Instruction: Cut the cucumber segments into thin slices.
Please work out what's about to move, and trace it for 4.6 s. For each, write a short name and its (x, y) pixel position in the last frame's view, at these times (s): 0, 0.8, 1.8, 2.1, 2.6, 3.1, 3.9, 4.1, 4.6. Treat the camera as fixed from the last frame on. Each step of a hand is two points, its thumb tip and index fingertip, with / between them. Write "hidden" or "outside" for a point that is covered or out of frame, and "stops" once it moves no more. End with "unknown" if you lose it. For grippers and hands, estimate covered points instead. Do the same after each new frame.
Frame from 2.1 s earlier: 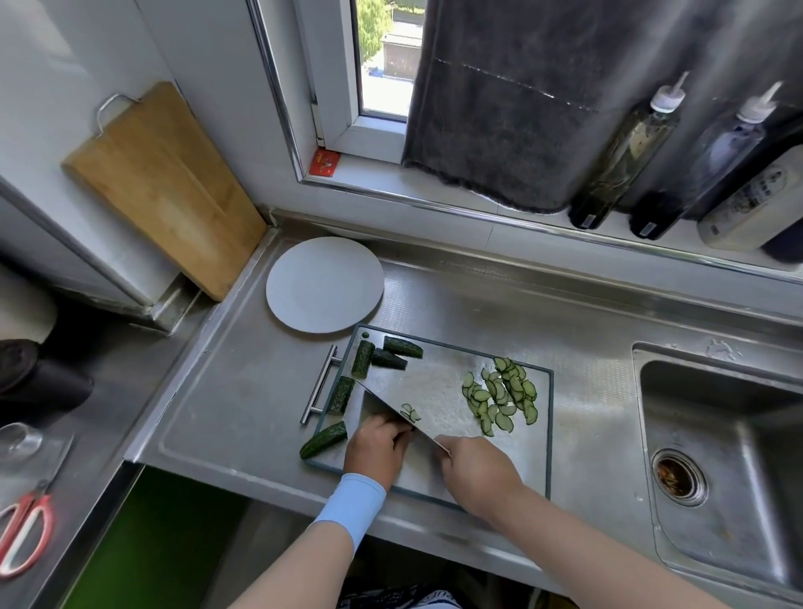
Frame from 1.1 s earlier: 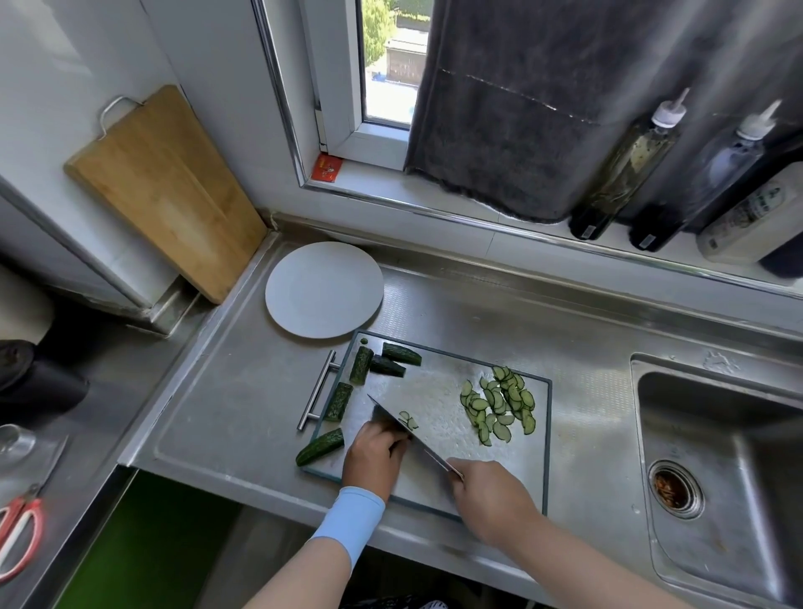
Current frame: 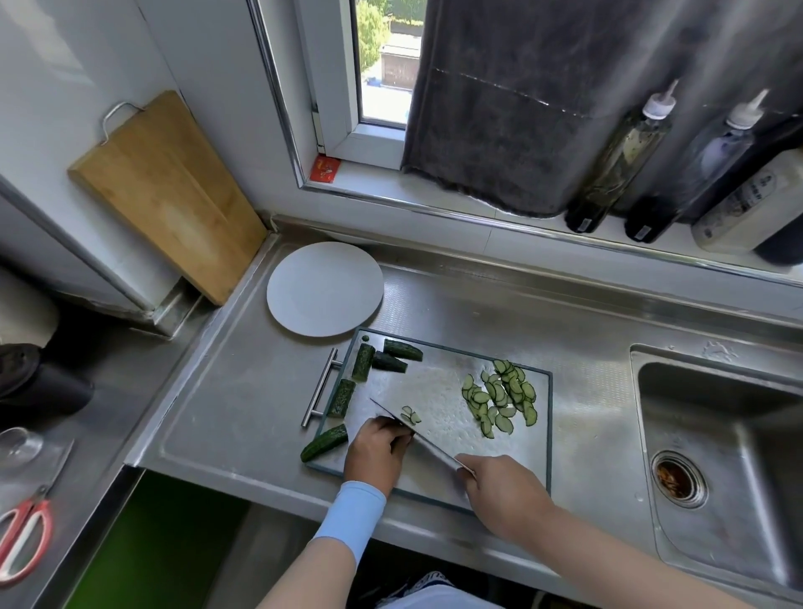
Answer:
steel cleaver: (420, 438) (415, 438) (391, 427) (419, 416) (441, 414) (419, 434) (412, 425) (402, 418) (477, 418)
left hand: (404, 444)/(408, 438) (404, 447)/(408, 440) (397, 455)/(399, 446) (398, 451)/(401, 446) (408, 437)/(411, 433) (404, 449)/(408, 435) (407, 446)/(409, 435) (406, 440)/(409, 433) (437, 406)/(450, 406)
right hand: (470, 471)/(464, 481) (466, 470)/(461, 481) (440, 467)/(439, 483) (462, 451)/(463, 474) (482, 449)/(472, 449) (470, 468)/(468, 475) (461, 461)/(455, 473) (455, 453)/(447, 462) (512, 433)/(501, 419)

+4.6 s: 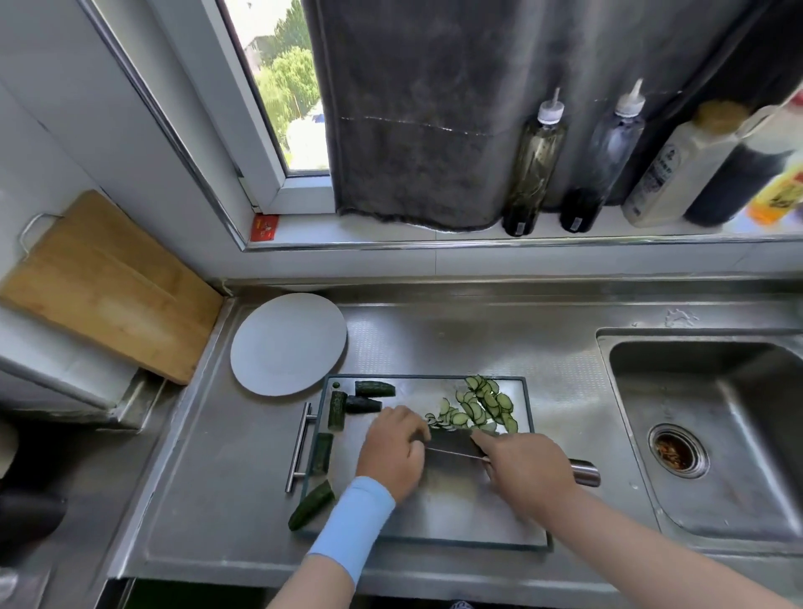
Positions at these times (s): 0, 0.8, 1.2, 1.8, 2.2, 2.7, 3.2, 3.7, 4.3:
steel cleaver: (454, 445) (461, 439) (453, 436) (413, 439) (391, 462) (387, 473) (391, 477) (381, 471) (402, 480)
left hand: (410, 444)/(424, 440) (440, 420)/(462, 409) (428, 421)/(449, 409) (370, 457)/(375, 458) (390, 487)/(390, 479) (394, 495)/(395, 488) stops
right hand: (491, 453)/(478, 440) (502, 444)/(486, 435) (498, 443)/(479, 433) (458, 459)/(466, 477) (450, 484)/(443, 492) (444, 494)/(438, 498) (446, 496)/(444, 504) (439, 494)/(434, 505) (457, 501)/(455, 511)

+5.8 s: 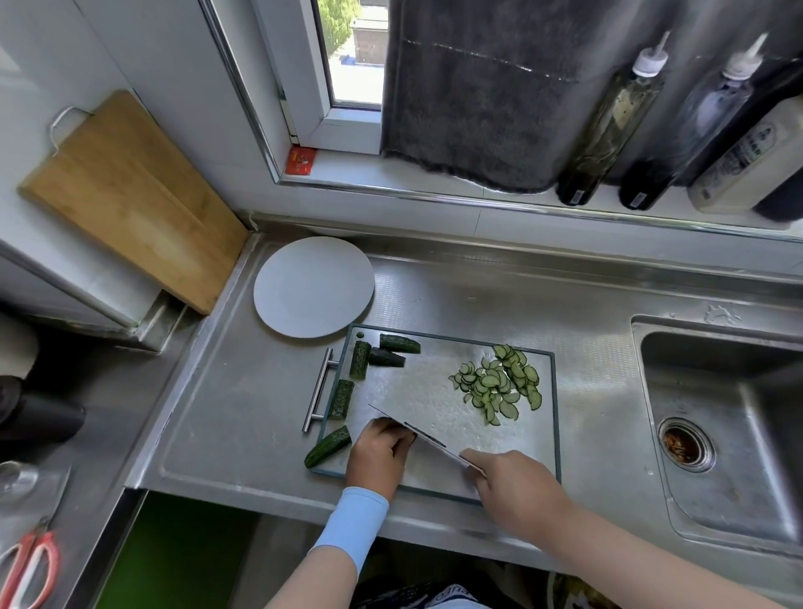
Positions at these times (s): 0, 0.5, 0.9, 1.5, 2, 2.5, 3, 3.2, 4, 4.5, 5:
steel cleaver: (425, 439) (401, 422) (419, 438) (401, 424) (413, 435) (406, 430) (404, 430) (416, 439) (396, 424) (416, 440) (393, 424)
right hand: (478, 465)/(470, 469) (454, 450)/(447, 460) (473, 463)/(463, 456) (453, 453)/(448, 466) (466, 461)/(457, 468) (461, 462)/(453, 475) (457, 463)/(449, 469) (467, 468)/(458, 472) (450, 461)/(450, 477) (464, 470)/(467, 490) (447, 458)/(445, 476)

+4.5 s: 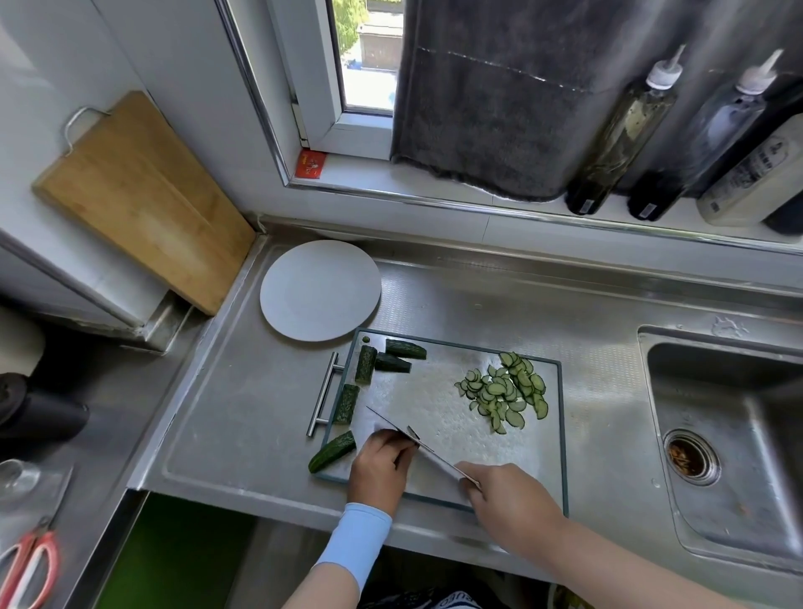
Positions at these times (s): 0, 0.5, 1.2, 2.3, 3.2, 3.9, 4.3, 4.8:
steel cleaver: (423, 447) (400, 431) (424, 448) (420, 447) (411, 438) (399, 429) (400, 431) (415, 442)
right hand: (471, 480)/(474, 499) (453, 466)/(451, 484) (473, 479)/(474, 496) (467, 475)/(472, 494) (460, 470)/(463, 490) (451, 464)/(453, 485) (451, 466)/(453, 486) (463, 472)/(466, 494)

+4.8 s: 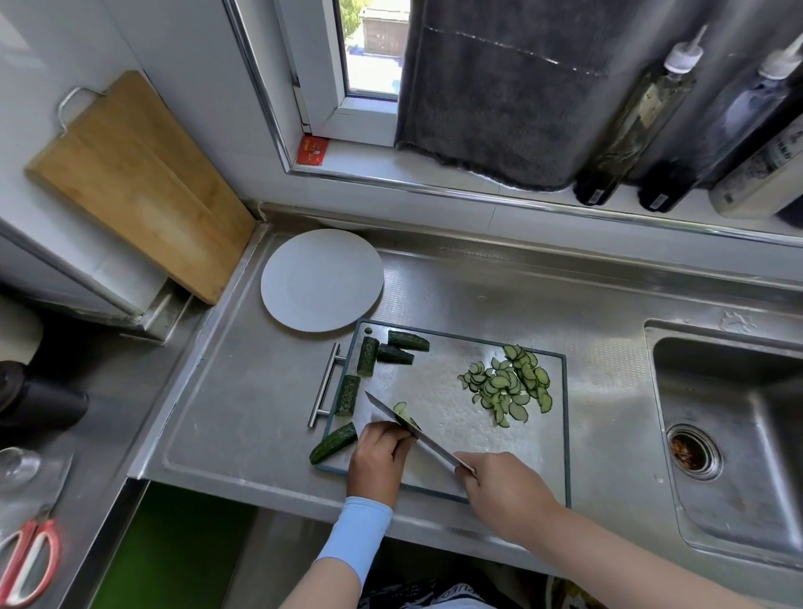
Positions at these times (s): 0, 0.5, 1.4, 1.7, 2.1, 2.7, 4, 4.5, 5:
steel cleaver: (418, 434) (400, 421) (415, 434) (411, 431) (411, 430) (411, 428) (413, 438) (413, 441) (423, 427)
left hand: (408, 435)/(408, 435) (407, 444)/(407, 438) (409, 436)/(408, 436) (408, 434)/(407, 434) (410, 433)/(410, 432) (404, 440)/(404, 434) (405, 454)/(410, 446) (406, 455)/(410, 445) (408, 446)/(413, 439)
right hand: (466, 465)/(469, 487) (448, 454)/(453, 478) (466, 468)/(469, 489) (460, 463)/(462, 486) (463, 465)/(462, 483) (461, 464)/(459, 482) (465, 470)/(475, 493) (464, 471)/(474, 492) (469, 459)/(477, 485)

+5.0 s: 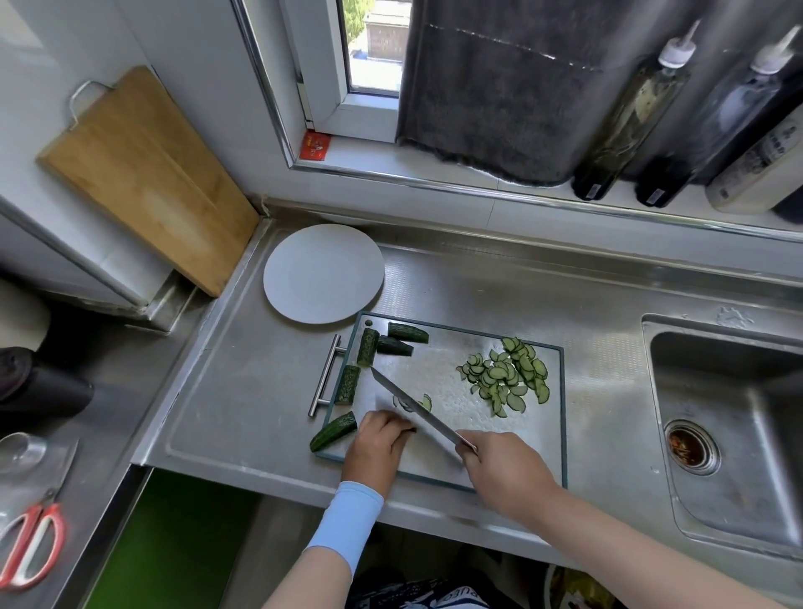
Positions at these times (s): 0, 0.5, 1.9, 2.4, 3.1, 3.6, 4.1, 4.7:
steel cleaver: (422, 413) (468, 373) (493, 402) (481, 401) (495, 377) (476, 393) (442, 399) (442, 395)
long tapered cucumber segment: (334, 431) (334, 431) (334, 431) (334, 431) (334, 431) (334, 431) (365, 426) (401, 420)
small bunch of cucumber slices: (414, 403) (432, 401) (483, 388) (476, 388) (468, 389) hidden hidden hidden
left hand: (407, 435)/(411, 428) (427, 390)/(427, 379) (448, 382)/(471, 390) (422, 361)/(444, 350) (442, 388)/(451, 372) (396, 391)/(406, 378) (338, 411)/(359, 398) (411, 425)/(411, 411)
right hand: (466, 445)/(474, 469) (509, 409)/(509, 430) (550, 409)/(527, 402) (553, 412)/(527, 402) (525, 417)/(537, 448) (509, 440)/(507, 457) (481, 439)/(477, 457) (482, 436)/(482, 461)

